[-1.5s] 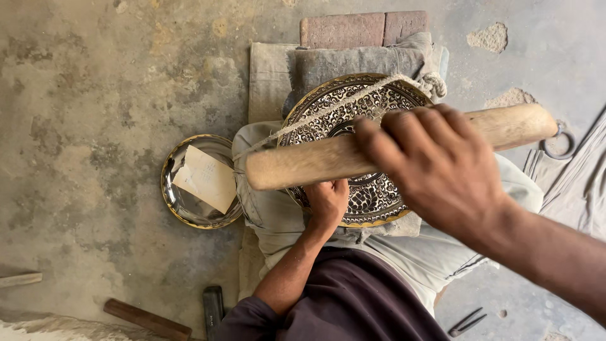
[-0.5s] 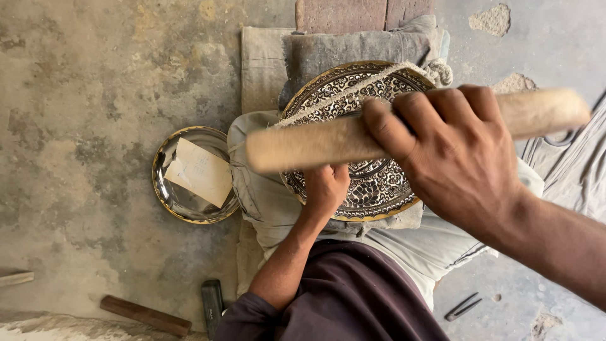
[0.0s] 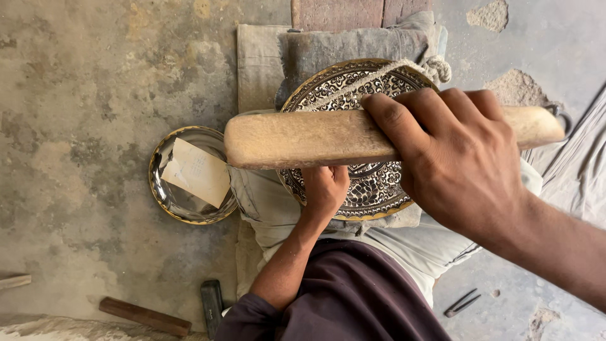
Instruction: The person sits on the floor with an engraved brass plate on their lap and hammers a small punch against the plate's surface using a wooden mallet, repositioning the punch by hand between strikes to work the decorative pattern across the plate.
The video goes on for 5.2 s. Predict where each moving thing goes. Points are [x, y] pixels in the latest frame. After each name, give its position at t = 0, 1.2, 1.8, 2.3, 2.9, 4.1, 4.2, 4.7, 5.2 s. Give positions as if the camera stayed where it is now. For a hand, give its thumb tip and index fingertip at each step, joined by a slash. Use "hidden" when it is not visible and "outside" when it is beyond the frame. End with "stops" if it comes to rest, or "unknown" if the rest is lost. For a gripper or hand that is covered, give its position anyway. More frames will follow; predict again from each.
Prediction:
wooden mallet: [396, 134] [454, 131] [497, 184] [472, 214] [446, 210] [485, 210] [461, 205] [462, 197] [465, 201]
small metal punch: hidden hidden [366, 134] [399, 157] stops
left hand: [343, 152]/[338, 164] [345, 157]/[342, 158] [368, 144]/[373, 123] [384, 142]/[404, 152] [385, 146]/[409, 152] [382, 145]/[403, 149] [381, 144]/[403, 148] [379, 144]/[403, 146] [375, 142]/[405, 146]
right hand: [403, 134]/[377, 101] [405, 133]/[388, 101] [472, 198]/[500, 185] [433, 232]/[462, 222] [428, 226]/[468, 206] [436, 221]/[483, 199] [436, 220]/[483, 197] [441, 217]/[487, 193] [438, 213]/[486, 192]

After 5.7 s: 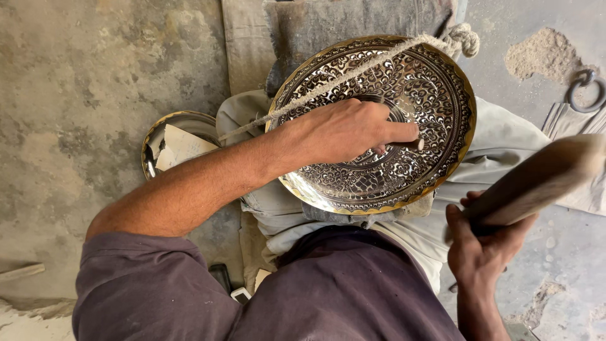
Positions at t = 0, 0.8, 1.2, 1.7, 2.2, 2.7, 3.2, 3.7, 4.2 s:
wooden mallet: [516, 194] [545, 99] [493, 84] [510, 135] [506, 198] [515, 196] [519, 183] [529, 178] [505, 176]
small metal punch: [406, 144] [354, 112] [356, 115] [370, 116] [386, 115] [413, 132] [416, 137] [414, 130] [411, 130]
left hand: [383, 132]/[413, 137] [367, 124]/[360, 112] [367, 124]/[358, 116] [373, 128]/[368, 113] [392, 139]/[396, 110] [397, 136]/[426, 121] [394, 137]/[421, 127] [394, 137]/[416, 124] [395, 137]/[413, 123]
right hand: [454, 209]/[511, 184] [543, 117]/[565, 78] [505, 100]/[501, 64] [520, 143]/[524, 108] [470, 214]/[499, 208] [487, 208]/[532, 186] [464, 194]/[502, 174] [479, 187]/[534, 161] [492, 194]/[527, 162]

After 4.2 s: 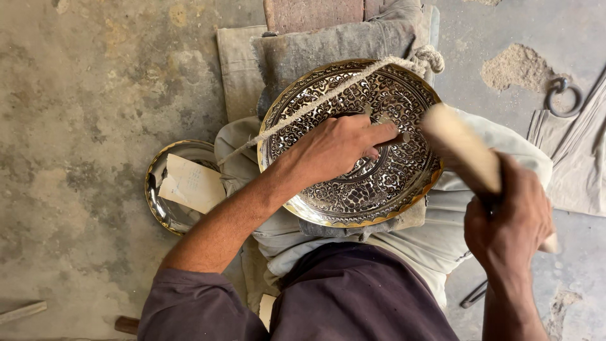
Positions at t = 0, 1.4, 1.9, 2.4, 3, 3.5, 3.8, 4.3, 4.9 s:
wooden mallet: [488, 178] [508, 151] [485, 144] [491, 129] [474, 125] [487, 117] [507, 113] [464, 113] [482, 95]
small metal punch: [393, 140] [384, 131] [377, 129] [375, 127] [366, 126] [366, 125] [361, 126] [355, 126] [350, 128]
left hand: [379, 148]/[394, 134] [378, 148]/[389, 122] [375, 148]/[382, 121] [373, 145]/[376, 122] [370, 142]/[368, 120] [369, 143]/[364, 121] [366, 142]/[361, 120] [363, 141]/[355, 118] [361, 138]/[351, 118]
right hand: [478, 196]/[505, 163] [492, 168]/[501, 135] [496, 156]/[504, 123] [507, 146]/[509, 108] [492, 138]/[493, 94] [504, 126]/[493, 93] [498, 124]/[500, 90] [486, 123]/[481, 81] [476, 116]/[491, 79]

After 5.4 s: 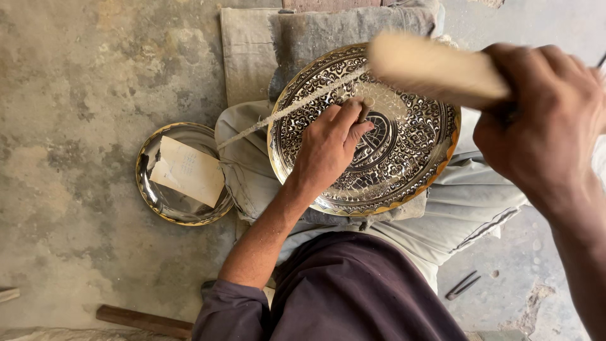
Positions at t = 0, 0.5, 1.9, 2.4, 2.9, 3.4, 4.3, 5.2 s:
wooden mallet: [492, 83] [484, 83] [489, 62] [473, 74] [467, 73] [458, 76] [444, 67] [437, 79]
small metal punch: [363, 113] [361, 111] [355, 114] [356, 116] [353, 116] [348, 119] [340, 122] [334, 130]
left hand: [375, 124]/[365, 103] [375, 122]/[362, 106] [370, 121]/[360, 106] [369, 122]/[359, 105] [369, 124]/[356, 113] [362, 126]/[351, 114] [358, 130]/[345, 127] [354, 131]/[342, 130]
right hand: [501, 97]/[496, 66] [497, 90]/[493, 64] [488, 74]/[485, 55] [492, 79]/[491, 51] [490, 74]/[480, 60] [478, 79]/[473, 64] [458, 92]/[454, 71] [423, 72]/[423, 58]

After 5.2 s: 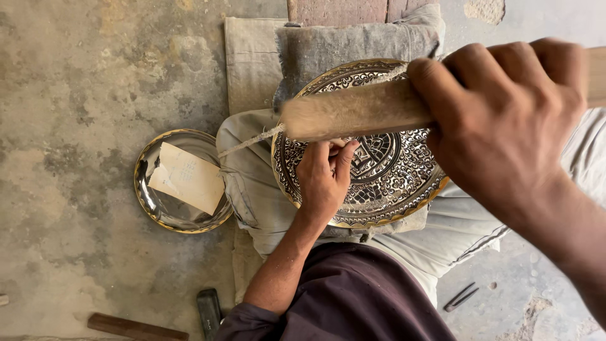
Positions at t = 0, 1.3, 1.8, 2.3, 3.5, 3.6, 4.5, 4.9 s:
wooden mallet: [445, 99] [488, 223] [468, 200] [485, 102] [529, 123] [519, 126] [531, 109] [512, 105]
small metal punch: [338, 143] [229, 189] [245, 160] [232, 155] [394, 119] [389, 121] [383, 116] [383, 115]
engraved brass plate: [365, 145] [365, 145] [365, 162] [363, 155] [362, 147] stops
left hand: [358, 144]/[345, 143] [246, 187]/[229, 176] [264, 164]/[251, 151] [253, 159]/[236, 145] [390, 133]/[401, 107] [390, 135]/[399, 106] [387, 131]/[386, 104] [387, 129]/[389, 103]
right hand: [430, 91]/[431, 78] [463, 223]/[476, 225] [436, 204]/[446, 195] [456, 115]/[484, 95] [514, 138]/[551, 94] [529, 137]/[538, 106] [519, 129]/[543, 91] [530, 125]/[533, 85]

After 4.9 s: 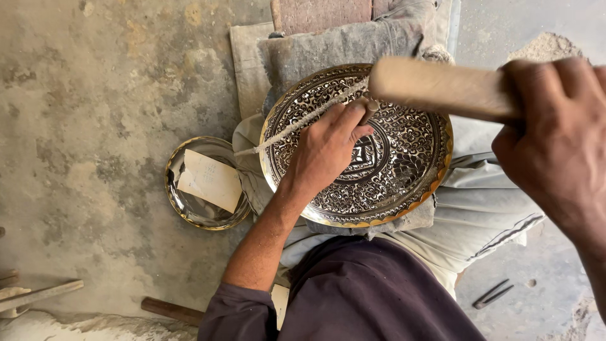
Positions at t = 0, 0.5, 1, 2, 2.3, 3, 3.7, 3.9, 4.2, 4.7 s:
wooden mallet: [497, 96] [491, 97] [506, 76] [511, 72] [488, 72] [486, 62] [482, 66] [465, 78] [461, 72] [453, 80]
small metal punch: [367, 114] [366, 114] [361, 112] [356, 113] [352, 110] [353, 110] [350, 112] [350, 115] [347, 112] [346, 117]
left hand: [373, 127]/[372, 102] [371, 125]/[365, 109] [369, 127]/[363, 102] [366, 125]/[357, 102] [363, 121]/[353, 100] [359, 120]/[354, 103] [359, 123]/[350, 106] [361, 121]/[350, 106] [360, 123]/[347, 112] [358, 124]/[346, 110]
right hand: [520, 115]/[515, 72] [513, 112]/[508, 79] [506, 98]/[512, 54] [487, 96]/[506, 42] [497, 85]/[489, 49] [491, 90]/[497, 36] [484, 87]/[487, 38] [493, 70]/[468, 45] [487, 78]/[464, 45] [471, 73]/[456, 41]

